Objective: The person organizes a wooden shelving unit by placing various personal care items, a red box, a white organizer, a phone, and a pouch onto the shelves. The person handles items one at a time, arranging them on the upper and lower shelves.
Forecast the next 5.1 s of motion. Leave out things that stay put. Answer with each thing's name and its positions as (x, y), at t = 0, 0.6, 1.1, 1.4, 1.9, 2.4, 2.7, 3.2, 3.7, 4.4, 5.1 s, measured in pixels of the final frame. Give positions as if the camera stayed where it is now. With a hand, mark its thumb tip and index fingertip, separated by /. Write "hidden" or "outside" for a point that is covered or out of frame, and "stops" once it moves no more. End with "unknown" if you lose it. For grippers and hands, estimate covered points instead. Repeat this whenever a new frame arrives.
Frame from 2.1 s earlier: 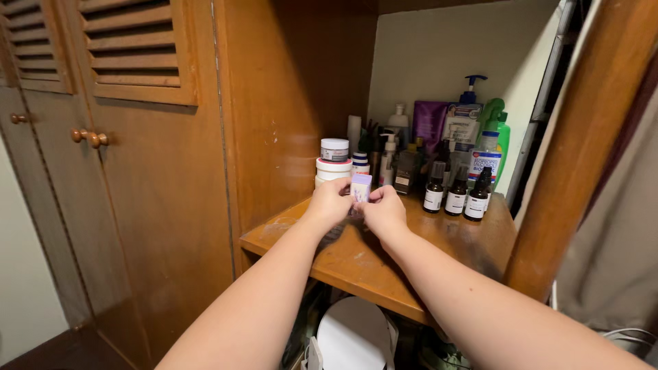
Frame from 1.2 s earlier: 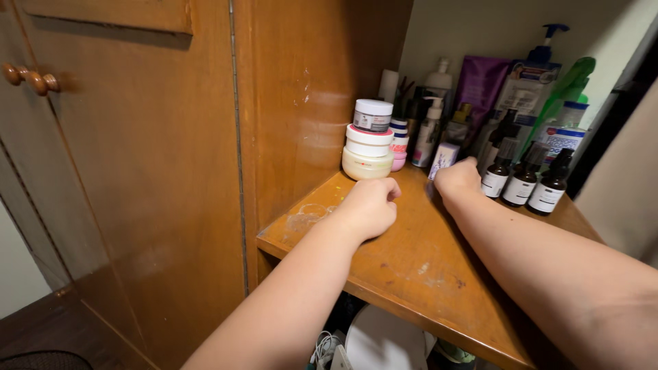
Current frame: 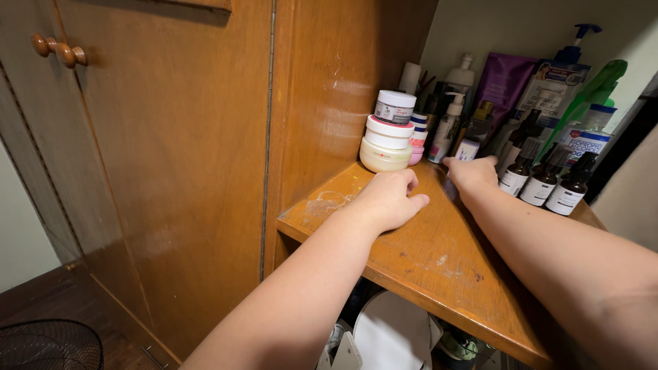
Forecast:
left hand: (426, 200)/(412, 188) (430, 201)/(409, 183) (430, 201)/(406, 184) (424, 193)/(406, 180) (397, 150)/(391, 169) (424, 304)/(531, 263) outside unknown
right hand: (448, 163)/(489, 165) (443, 162)/(484, 164) (445, 167)/(484, 165) (462, 167)/(488, 168) (561, 184)/(498, 201) outside unknown

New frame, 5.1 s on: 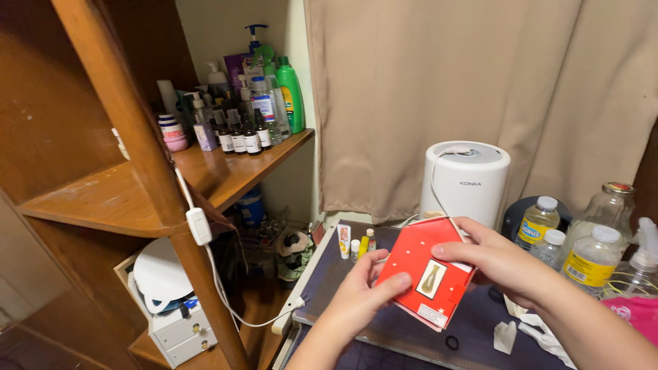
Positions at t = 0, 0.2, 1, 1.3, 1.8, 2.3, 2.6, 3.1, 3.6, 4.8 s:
red house-shaped box: (428, 271) (382, 254) (245, 253) (183, 259) (84, 259) (42, 241) (32, 225) (4, 199) (23, 184) (81, 156)
left hand: (403, 278)/(390, 255) (359, 255)/(361, 252) (202, 267)/(243, 265) (125, 278)/(178, 265) (13, 279)/(83, 268) outside/(45, 248) outside/(34, 235) outside/(22, 202) outside/(41, 189) (90, 177)/(81, 153)
right hand: (433, 242)/(437, 232) (414, 236)/(407, 211) (288, 245)/(281, 204) (226, 250)/(221, 207) (120, 247)/(123, 204) (57, 229)/(74, 191) (45, 211)/(75, 178) outside/(25, 157) (36, 178)/(89, 158) (70, 165)/(95, 147)

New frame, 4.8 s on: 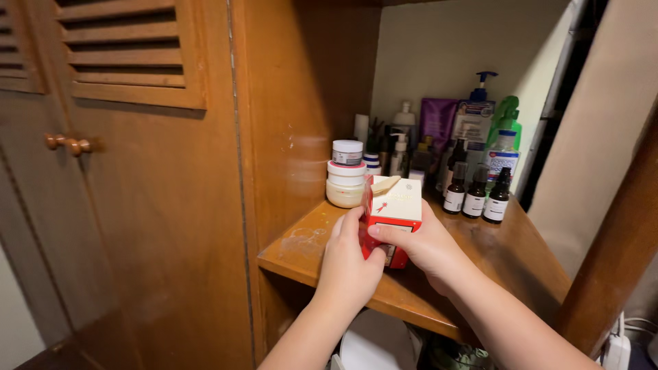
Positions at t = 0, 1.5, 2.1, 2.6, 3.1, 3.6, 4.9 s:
red house-shaped box: (393, 219) (377, 193) (334, 191) (325, 185) (327, 184) (328, 190) (359, 187)
stack of pink and blue-lidded jars: (371, 165) (371, 165) (367, 167) (371, 165) (377, 163) (387, 191) (419, 200)
left hand: (382, 247)/(363, 207) (353, 196)/(341, 179) (347, 209)/(320, 181) (339, 203)/(310, 173) (341, 202)/(315, 172) (336, 205)/(311, 177) (365, 223)/(340, 192)
right hand: (374, 229)/(379, 201) (391, 202)/(406, 187) (388, 186)/(391, 184) (359, 184)/(379, 172) (363, 181)/(381, 174) (377, 203)/(397, 189) (370, 191)/(372, 160)

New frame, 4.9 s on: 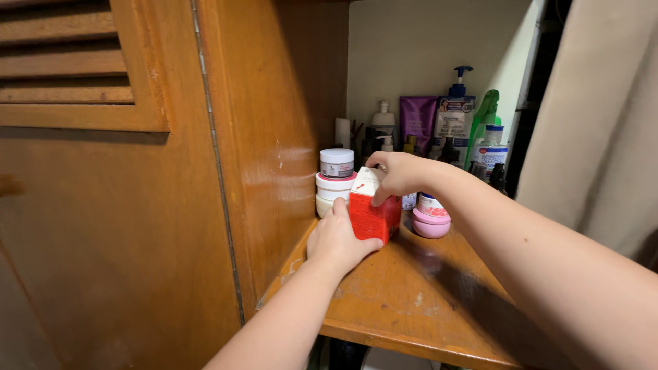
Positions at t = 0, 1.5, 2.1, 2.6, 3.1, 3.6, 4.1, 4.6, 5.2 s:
red house-shaped box: (374, 207) (362, 180) stops
stack of pink and blue-lidded jars: (431, 215) (431, 215) (431, 215) (424, 203) (382, 193) (378, 188) stops
left hand: (380, 246)/(343, 211) (361, 232)/(341, 211) (340, 223)/(339, 205) (337, 227)/(336, 209) stops
right hand: (377, 206)/(370, 167) (364, 171)/(355, 149) (436, 126)/(432, 116) (420, 219)/(429, 198) (376, 211)/(395, 185) (362, 204)/(398, 184) stops

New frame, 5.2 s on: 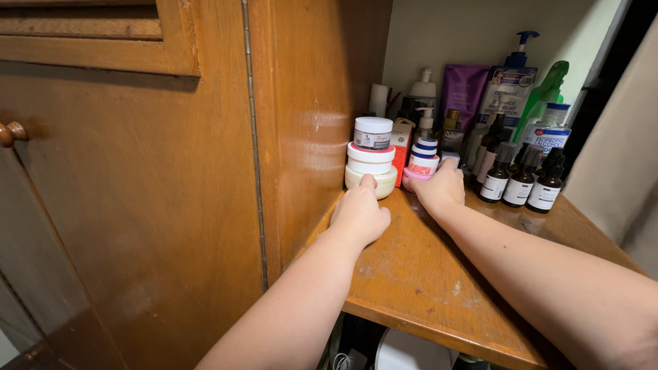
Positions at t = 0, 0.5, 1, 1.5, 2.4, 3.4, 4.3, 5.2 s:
small lavender box: (450, 158) (450, 158) (450, 158) (450, 158) (446, 172) (455, 178) stops
left hand: (380, 211)/(369, 185) (381, 211)/(370, 185) (384, 212)/(372, 189) (383, 213)/(371, 187) (383, 217)/(371, 190) (385, 215)/(374, 188) (385, 217)/(373, 188) (432, 235)/(466, 230)
right hand: (404, 182)/(442, 168) (410, 142)/(430, 118) (403, 154)/(404, 121) (437, 144)/(452, 134) (448, 167)/(454, 150) (464, 165)/(474, 152) (413, 193)/(413, 184) outside/(606, 258)

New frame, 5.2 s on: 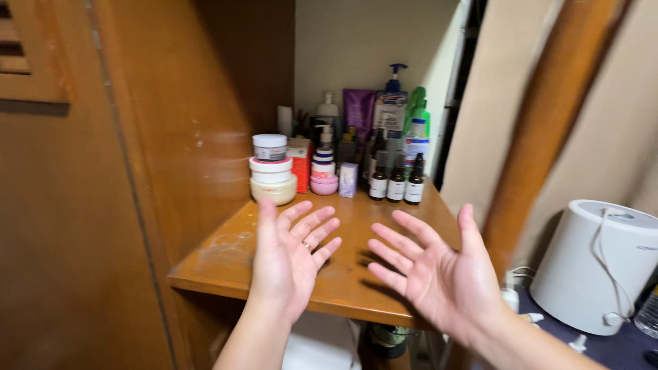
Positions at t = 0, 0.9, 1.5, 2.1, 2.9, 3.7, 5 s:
small glass bottle with cream cap: hidden hidden hidden (621, 302) (520, 298) (530, 276) (556, 195)
yellow stick tube: hidden hidden hidden (616, 312) (519, 310) (539, 311) (539, 311)
left hand: (263, 202)/(310, 203) (531, 329)/(585, 279) (589, 287)/(620, 280) (546, 276)/(554, 275) (529, 292)/(530, 293) (525, 286)/(528, 286) (530, 209)/(510, 206)
right hand: (468, 200)/(391, 212) outside/(627, 284) outside/(623, 274) (593, 246)/(573, 247) (506, 304)/(492, 287) (507, 276)/(502, 267) (503, 207)/(495, 203)

